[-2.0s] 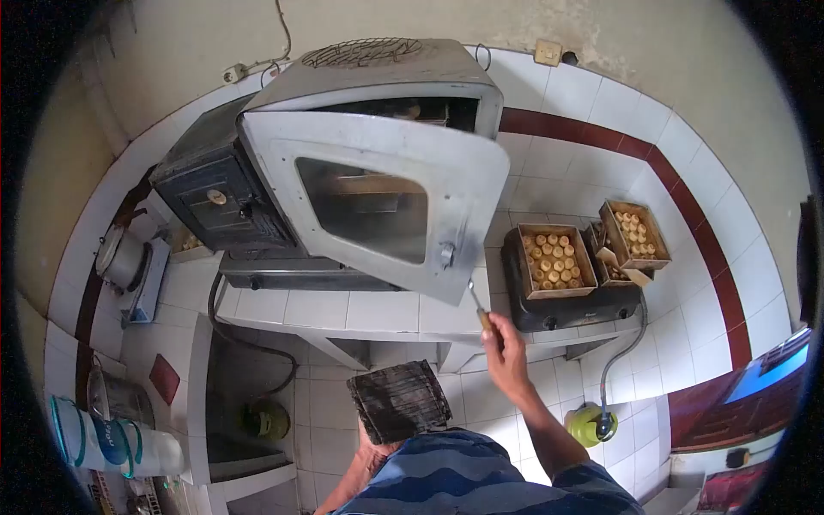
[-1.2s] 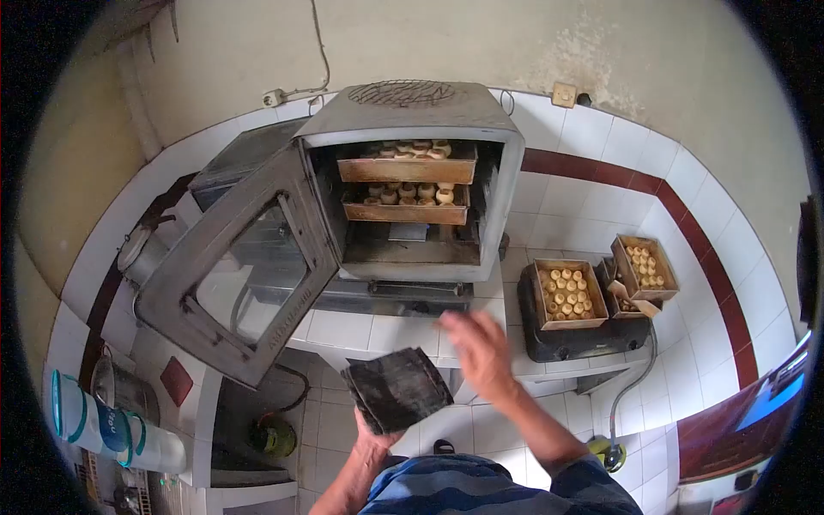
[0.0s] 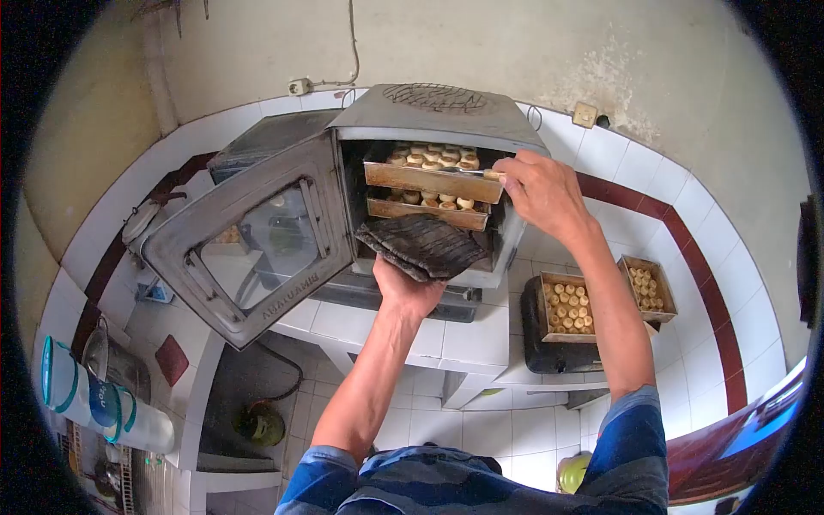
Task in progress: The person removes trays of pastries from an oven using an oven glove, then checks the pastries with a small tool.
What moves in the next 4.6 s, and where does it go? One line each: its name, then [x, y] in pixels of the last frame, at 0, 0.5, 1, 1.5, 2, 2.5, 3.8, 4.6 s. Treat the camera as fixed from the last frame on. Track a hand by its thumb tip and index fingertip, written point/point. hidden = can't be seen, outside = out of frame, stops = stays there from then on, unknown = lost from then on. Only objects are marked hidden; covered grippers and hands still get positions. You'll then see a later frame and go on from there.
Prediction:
dark cloth oven mitt: [420, 245] [416, 221] [415, 190] [410, 194] [392, 242] [363, 364] [217, 408] [187, 329]
small wooden-handled spatula: [484, 174] [492, 190] [504, 194] [509, 198] [568, 220] [560, 259] [421, 400] [406, 405]
square metal tray of pastries: [433, 173] [434, 178] [437, 176] [437, 175] [419, 207] [398, 304] [223, 365] [199, 303]
left hand: [392, 231]/[423, 212] [390, 213]/[419, 189] [425, 178]/[441, 185] [433, 174]/[436, 185] [404, 226]/[411, 233] [367, 357]/[380, 351] [224, 399]/[227, 394] [189, 323]/[195, 324]
right hand: [508, 178]/[503, 171] [521, 192]/[514, 185] [529, 199]/[525, 193] [538, 208]/[533, 196] [592, 238]/[590, 222] [584, 277]/[583, 262] [430, 406]/[431, 400] [410, 412]/[414, 411]

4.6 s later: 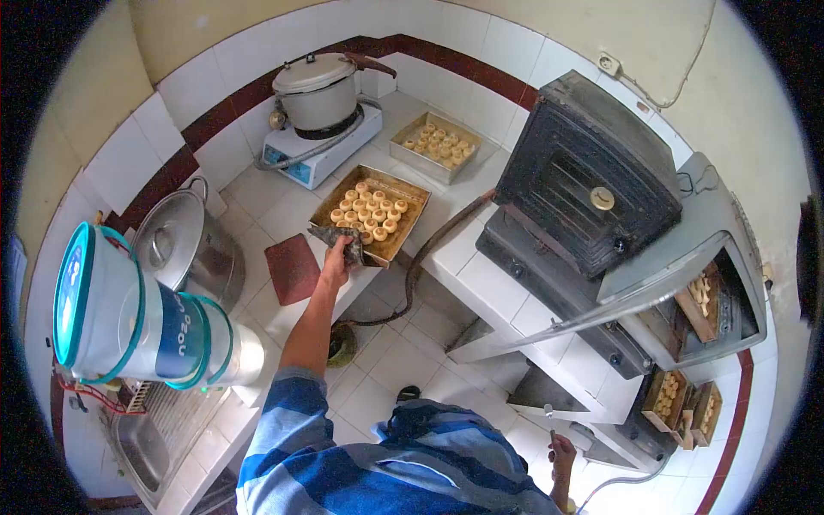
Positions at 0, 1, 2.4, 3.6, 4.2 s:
dark cloth oven mitt: [340, 242] [334, 240] [363, 354] [672, 350] [692, 339]
small wooden-handled spatula: [551, 430] [538, 426] [573, 393] [721, 341] [720, 359]
square metal tray of pastries: [369, 214] [372, 210] [598, 367] stops
left hand: [349, 237]/[354, 238] [340, 236]/[342, 243] [333, 376]/[343, 350] [661, 348]/[672, 338] [690, 331]/[698, 324]
right hand: [554, 439]/[553, 437] [543, 435]/[541, 433] [576, 408]/[573, 403] [724, 356]/[726, 345] [725, 371]/[725, 363]

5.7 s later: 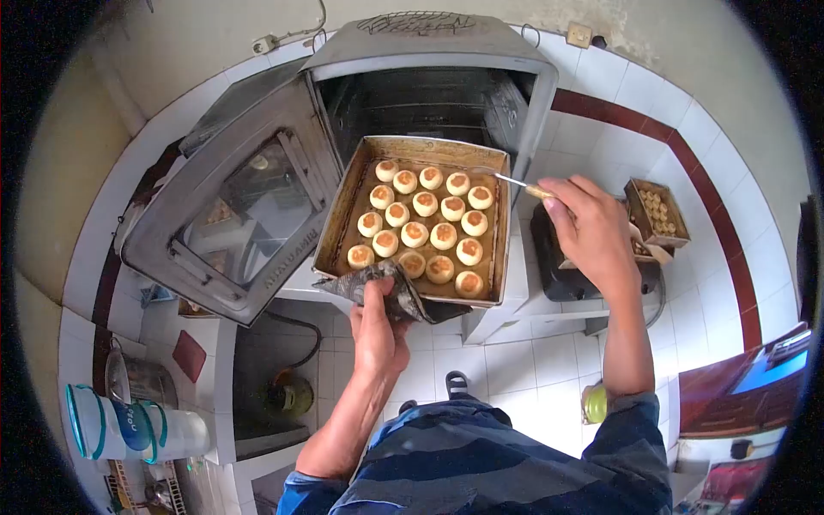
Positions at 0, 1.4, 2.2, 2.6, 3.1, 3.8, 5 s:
dark cloth oven mitt: [384, 291] [381, 349] stops
small wooden-handled spatula: [523, 185] [425, 208] [492, 220] [500, 225] [488, 233] [490, 276] [452, 226]
square metal tray of pastries: [418, 221] [430, 274] stops
round golden pastry: [457, 183] [460, 243] [457, 240] [459, 240] [458, 245] [476, 246] [478, 246]
round golden pastry: [452, 207] [454, 270] [452, 266] [454, 267] [454, 268] [450, 273] [458, 231]
round golden pastry: [431, 178] [435, 241] stops
round golden pastry: [425, 203] [427, 262] stops
round golden pastry: [386, 170] [391, 224] stops
round golden pastry: [406, 180] [410, 241] stops
left hand: [383, 279]/[387, 283] [388, 347]/[383, 334] stops
right hand: [555, 200]/[551, 187] [455, 209]/[456, 204] [523, 224]/[521, 220] [534, 231]/[527, 224] [529, 239]/[511, 228] [532, 283]/[526, 272] [493, 240]/[476, 226]

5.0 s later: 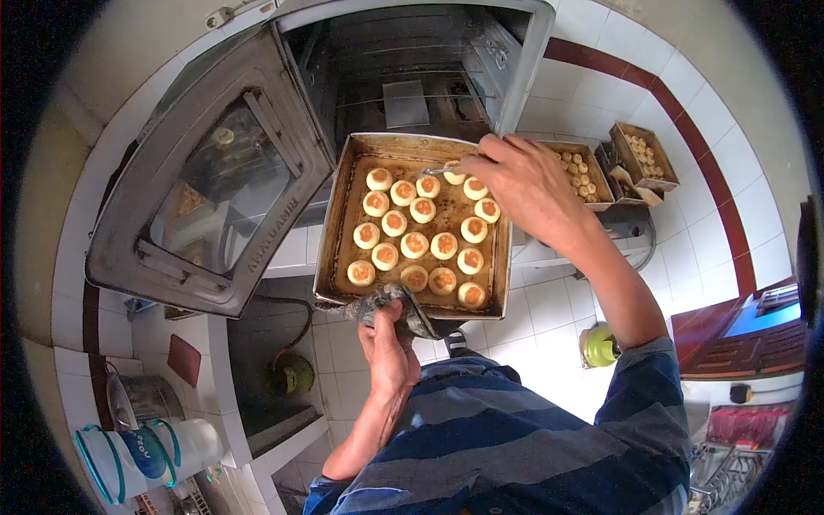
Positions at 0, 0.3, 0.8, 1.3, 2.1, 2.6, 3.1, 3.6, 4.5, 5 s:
small wooden-handled spatula: [448, 167] [469, 177] [488, 201] [459, 217] [441, 161] [429, 173] [384, 157] [437, 152] [478, 159] [506, 169]
round golden pastry: [455, 173] [454, 171] [453, 171] [452, 171] [449, 170] [446, 171] [445, 170] [445, 168] [431, 176] [423, 183]
round golden pastry: [427, 185] [440, 192] [459, 219] [456, 217] stops
round golden pastry: [422, 210] [423, 210] [422, 210] [421, 208] [398, 192] [399, 194] [426, 211] stops
round golden pastry: [379, 179] [378, 179] [378, 180] [376, 180] [375, 180] [372, 180] [370, 179] [401, 199] stops
round golden pastry: [403, 192] [403, 192] [401, 193] [400, 192] [390, 162] [391, 164] [391, 164] [388, 165] [385, 184] [385, 184]
right hand: [494, 179]/[473, 165] [510, 185]/[493, 173] [527, 205]/[514, 196] [497, 225]/[491, 214] [490, 174]/[474, 161] [480, 175]/[454, 166] [440, 154]/[415, 147] [483, 166]/[467, 156] [526, 157]/[510, 153] [550, 166]/[532, 163]

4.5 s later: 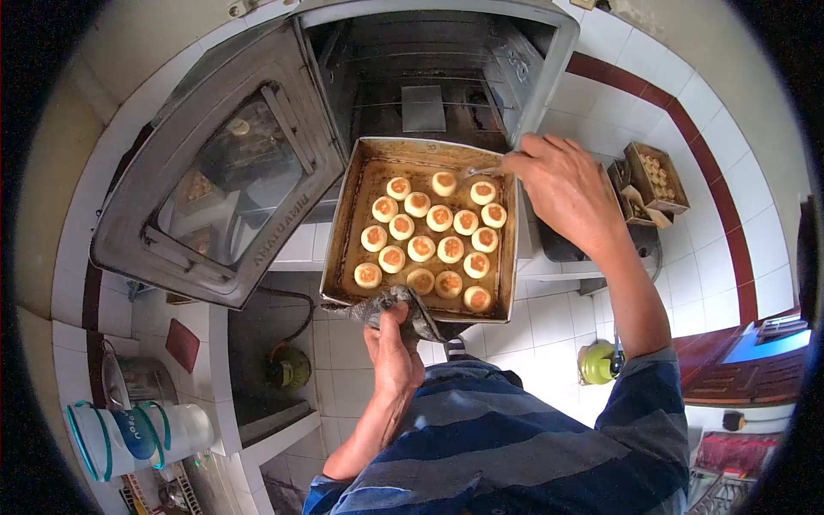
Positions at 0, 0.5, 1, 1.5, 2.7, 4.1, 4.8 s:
small wooden-handled spatula: [492, 170] [519, 182] [529, 213] [493, 203] [500, 291] [388, 207] [490, 141]
round golden pastry: [483, 192] [473, 191] [461, 194] [458, 194] [457, 193] hidden [464, 188]
right hand: [540, 171]/[524, 166] [563, 181]/[546, 177] [569, 215]/[561, 210] [541, 212]/[523, 202] [544, 291]/[537, 281] [440, 215]/[413, 205] [536, 160]/[527, 144]

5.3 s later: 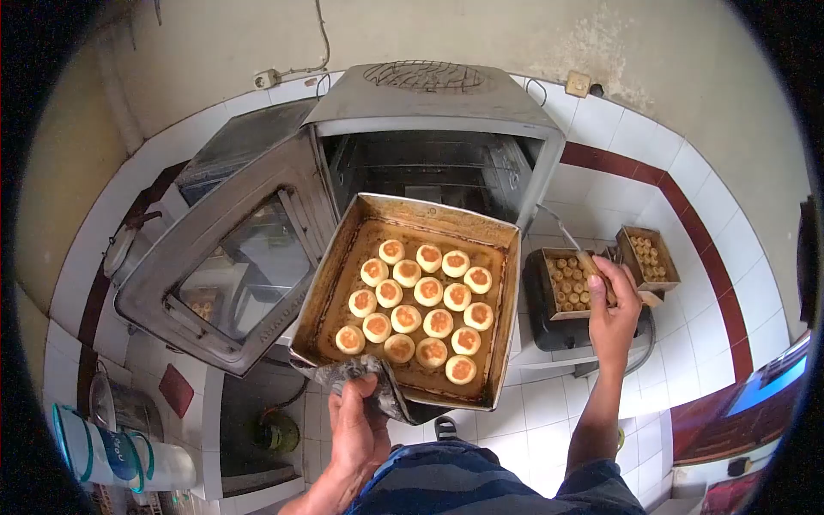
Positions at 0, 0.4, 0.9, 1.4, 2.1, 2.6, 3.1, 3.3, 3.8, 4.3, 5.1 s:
grey oven door with window: [234, 264] [234, 264] [234, 264] [234, 264] [234, 264] [234, 264] [234, 264] [234, 264] [224, 399] [282, 430] [413, 402]
dark cloth oven mitt: [364, 385] [374, 381] [389, 380] [381, 379] [380, 376] [381, 372] [389, 449] [386, 488] [236, 491] outside [363, 514]
small wooden-handled spatula: [578, 251] [560, 311] [561, 371] [542, 424] [517, 449] [526, 465] [549, 460] [563, 460] [548, 502] outside [566, 466]
square metal tray of pastries: [412, 299] [412, 311] [421, 337] [419, 357] [420, 364] [424, 364] [410, 361] [410, 361] [410, 361] [410, 361] hidden
round golden pastry: [455, 263] [452, 276] [455, 294] hidden hidden hidden hidden hidden hidden hidden hidden
round golden pastry: [429, 257] [427, 272] [429, 293] hidden hidden hidden hidden hidden hidden hidden hidden
round golden pastry: [457, 296] [455, 302] [460, 314] hidden hidden hidden hidden hidden hidden hidden hidden
round golden pastry: [429, 291] [428, 299] [432, 314] hidden hidden hidden hidden hidden hidden hidden hidden
round golden pastry: [407, 272] [407, 285] [409, 305] hidden hidden hidden hidden hidden hidden hidden hidden
round golden pastry: [391, 251] [392, 268] [393, 293] hidden hidden hidden hidden hidden hidden hidden hidden
left hand: [364, 378]/[370, 359] [368, 372]/[379, 357] [385, 372]/[395, 355] [388, 370]/[397, 357] [393, 370]/[398, 356] [392, 368]/[396, 348] [387, 449]/[399, 432] [365, 490]/[378, 475] [223, 490]/[228, 483] [265, 501]/[274, 488] [329, 509]/[351, 497]
right hand: [594, 276]/[596, 262] [572, 334]/[575, 321] [571, 396]/[575, 381] [554, 449]/[560, 435] [528, 469]/[536, 455] [536, 484]/[545, 471] [544, 485]/[553, 468] [555, 488]/[557, 468] outside/[534, 507] outside [541, 479]/[547, 465]

